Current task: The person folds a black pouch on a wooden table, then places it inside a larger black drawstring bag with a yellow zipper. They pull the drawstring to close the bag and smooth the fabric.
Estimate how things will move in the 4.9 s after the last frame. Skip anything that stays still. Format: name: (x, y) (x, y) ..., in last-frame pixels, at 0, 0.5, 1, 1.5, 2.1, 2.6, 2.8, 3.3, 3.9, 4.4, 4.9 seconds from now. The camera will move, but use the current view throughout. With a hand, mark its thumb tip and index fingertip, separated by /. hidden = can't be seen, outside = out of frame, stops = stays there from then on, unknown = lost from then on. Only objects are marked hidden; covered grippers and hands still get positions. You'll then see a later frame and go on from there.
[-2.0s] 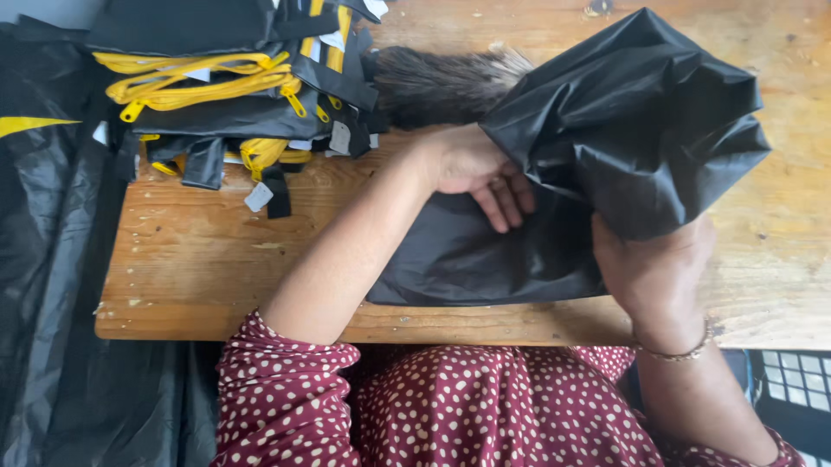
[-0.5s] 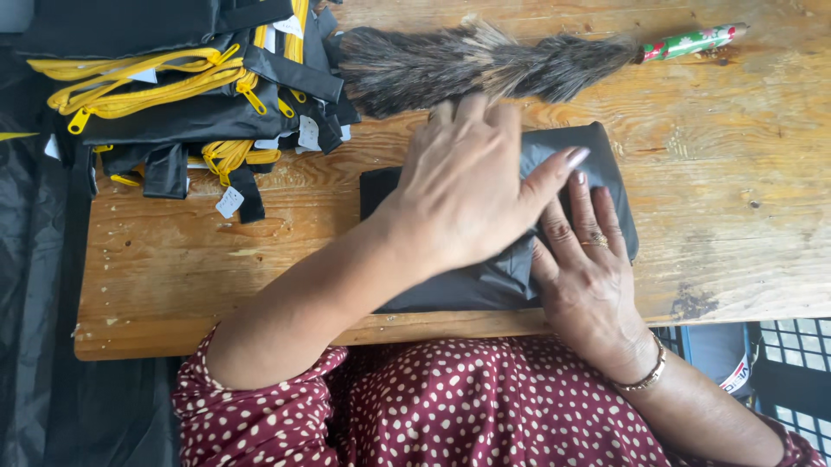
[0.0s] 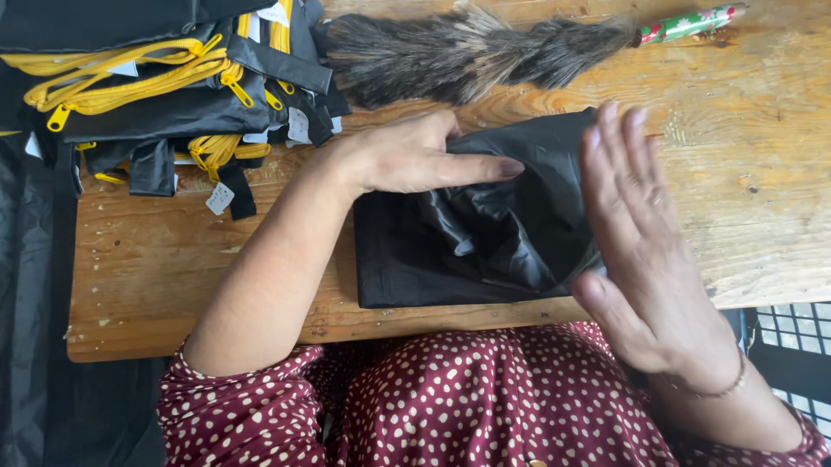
black folded fabric pouch: (491, 214) (480, 213) (476, 211) (502, 197) (507, 201) (514, 204) (521, 213) (521, 210) (515, 216) (513, 224) (513, 226)
left hand: (516, 170)/(463, 161) (454, 162)/(479, 142) (475, 153)/(429, 142) (472, 153)/(444, 122) (482, 94)/(492, 105) (515, 121)/(531, 149) (524, 138)/(518, 171) (538, 139)/(526, 180) (505, 176)/(491, 175) (512, 178)/(494, 180) (511, 181)/(489, 178)
right hand: (582, 284)/(588, 139) (460, 263)/(486, 150) (424, 269)/(435, 176) (469, 296)/(503, 189) (533, 264)/(552, 207) (518, 256)/(521, 230) (503, 267)/(503, 239) (567, 236)/(544, 203) (562, 298)/(582, 231) (525, 296)/(550, 231) (494, 270)/(524, 261)

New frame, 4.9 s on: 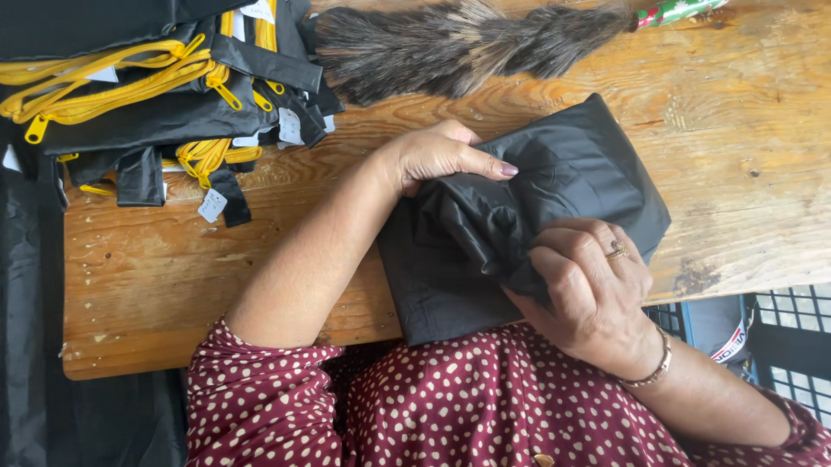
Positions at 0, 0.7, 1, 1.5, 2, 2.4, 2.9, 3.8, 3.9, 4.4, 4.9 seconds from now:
black folded fabric pouch: (519, 221) (521, 220) (514, 178) (503, 165) (488, 171) (467, 176) (467, 181) (476, 188) stops
left hand: (514, 174)/(491, 171) (510, 209)/(457, 141) (542, 135)/(483, 79) (560, 235)/(542, 106) (541, 275)/(519, 138) (611, 97)/(537, 108) (593, 127)/(538, 110) (616, 184)/(546, 116) (598, 204)/(564, 86) (539, 252)/(552, 80) (520, 224)/(532, 113)
right hand: (503, 267)/(533, 257) (483, 283)/(490, 266) (457, 268)/(468, 215) (568, 277)/(603, 160) (553, 267)/(556, 158) (522, 276)/(539, 176) (551, 229)/(539, 169) (569, 216)/(572, 199) (586, 210)/(586, 211) (516, 267)/(550, 146) (485, 233)/(537, 126)

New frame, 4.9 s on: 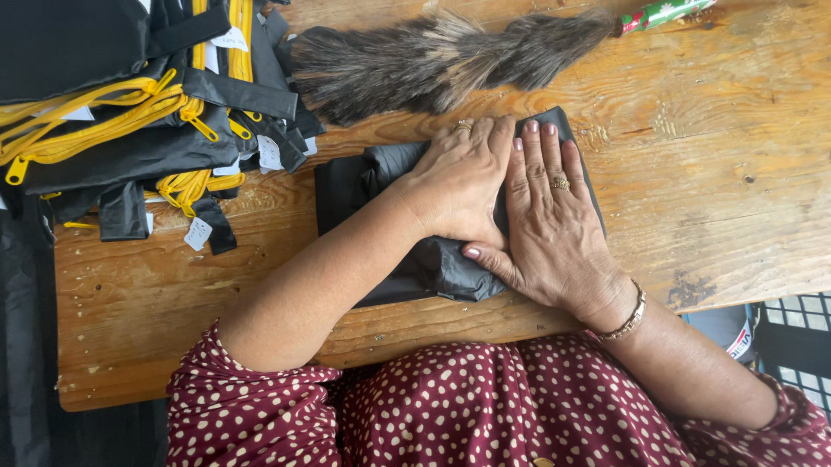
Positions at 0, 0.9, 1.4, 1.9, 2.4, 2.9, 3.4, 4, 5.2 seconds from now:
black folded fabric pouch: (457, 211) (455, 215) (452, 214) (458, 215) (453, 209) (454, 206) (450, 205) (447, 209) (487, 240)
left hand: (504, 239)/(511, 127) (614, 213)/(587, 125) (520, 270)/(489, 146) (514, 268)/(465, 155) (516, 268)/(462, 152) (504, 248)/(483, 148) (516, 266)/(463, 149) (514, 265)/(461, 152) (473, 259)/(443, 203)
right hand: (463, 256)/(512, 144) (464, 248)/(507, 141) (488, 242)/(513, 142) (474, 234)/(519, 142) (468, 216)/(500, 119) (425, 239)/(450, 134) (528, 163)/(588, 76) (476, 207)/(515, 111) (464, 404)/(471, 278)

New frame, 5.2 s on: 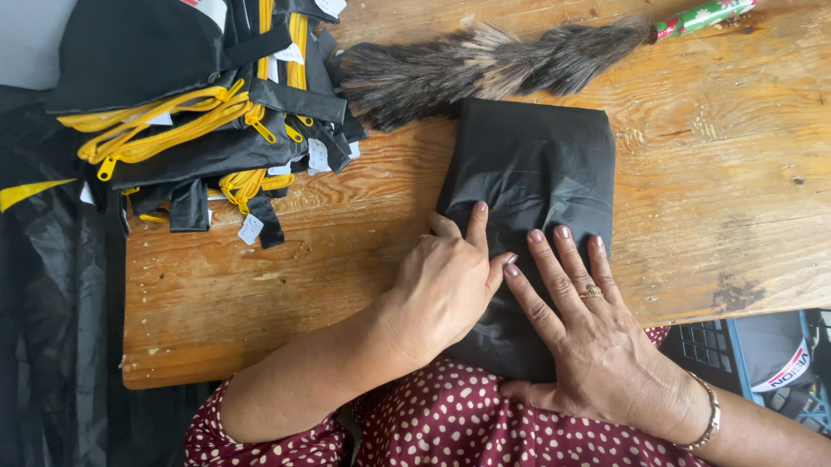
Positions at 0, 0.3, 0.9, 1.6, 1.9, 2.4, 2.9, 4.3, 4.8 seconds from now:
black folded fabric pouch: (522, 236) (521, 238) (520, 249) (526, 260) (561, 251) (568, 247) (561, 281) (583, 248) (579, 229)
left hand: (508, 256)/(479, 203) (543, 244)/(552, 211) (531, 262)/(549, 230) (552, 283)/(542, 258) (467, 254)/(548, 226) (513, 330)/(492, 224) (491, 335)/(491, 288) (533, 330)/(492, 218) (541, 240)/(513, 228)
right hand: (498, 398)/(508, 270) (514, 381)/(520, 287) (595, 339)/(568, 268) (592, 341)/(549, 303) (632, 255)/(603, 224) (648, 246)/(624, 220) (664, 374)/(681, 226) (648, 296)/(652, 215) (655, 214)/(674, 258)

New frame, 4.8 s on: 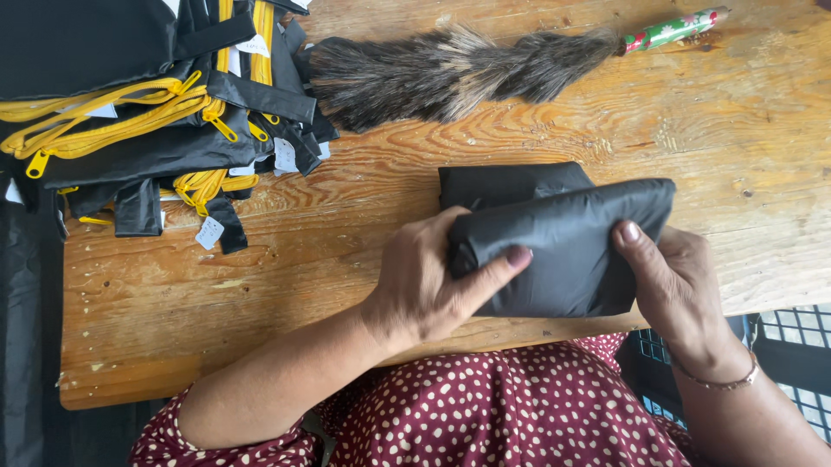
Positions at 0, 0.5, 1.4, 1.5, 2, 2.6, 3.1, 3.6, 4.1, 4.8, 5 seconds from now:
black folded fabric pouch: (552, 244) (533, 226) (520, 209) (519, 212) (517, 213) (515, 217) (541, 236) (551, 164) (556, 147) (516, 131) (506, 134)
left hand: (518, 260)/(488, 243) (503, 175)/(471, 170) (481, 161)/(456, 172) (479, 155)/(457, 165) (470, 159)/(447, 171) (479, 162)/(436, 165) (509, 196)/(469, 166) (585, 250)/outside (527, 213)/(546, 81) (496, 107)/(483, 113) (485, 108)/(480, 103)
right hand: (623, 228)/(640, 271) (582, 190)/(626, 216) (486, 236)/(511, 147) (487, 232)/(510, 149) (490, 233)/(509, 154) (508, 216)/(507, 149) (542, 254)/(489, 152) (554, 220)/(559, 123) (564, 204)/(566, 106) (545, 187)/(553, 65) (535, 190)/(534, 81)

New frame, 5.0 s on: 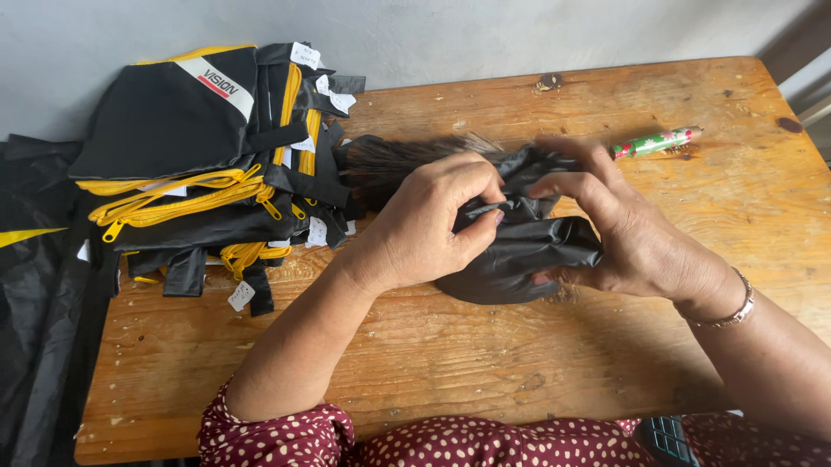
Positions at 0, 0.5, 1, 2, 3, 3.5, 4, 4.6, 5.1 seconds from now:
black folded fabric pouch: (513, 230) (509, 225) (514, 240) (539, 243) (503, 254) (503, 258) (497, 263) (494, 261) (502, 260)
left hand: (496, 210)/(491, 207) (489, 202)/(496, 201) (508, 245)/(492, 213) (538, 237)/(471, 147) (550, 318)/(542, 241) (543, 325)/(538, 247) (546, 322)/(544, 247) (543, 335)/(532, 256) (514, 243)/(460, 212)
right hand: (539, 275)/(536, 189) (550, 247)/(542, 213) (560, 234)/(556, 220) (582, 204)/(593, 192) (518, 298)/(511, 205) (504, 301)/(515, 213) (510, 287)/(519, 211) (525, 284)/(530, 218) (523, 262)/(578, 212)

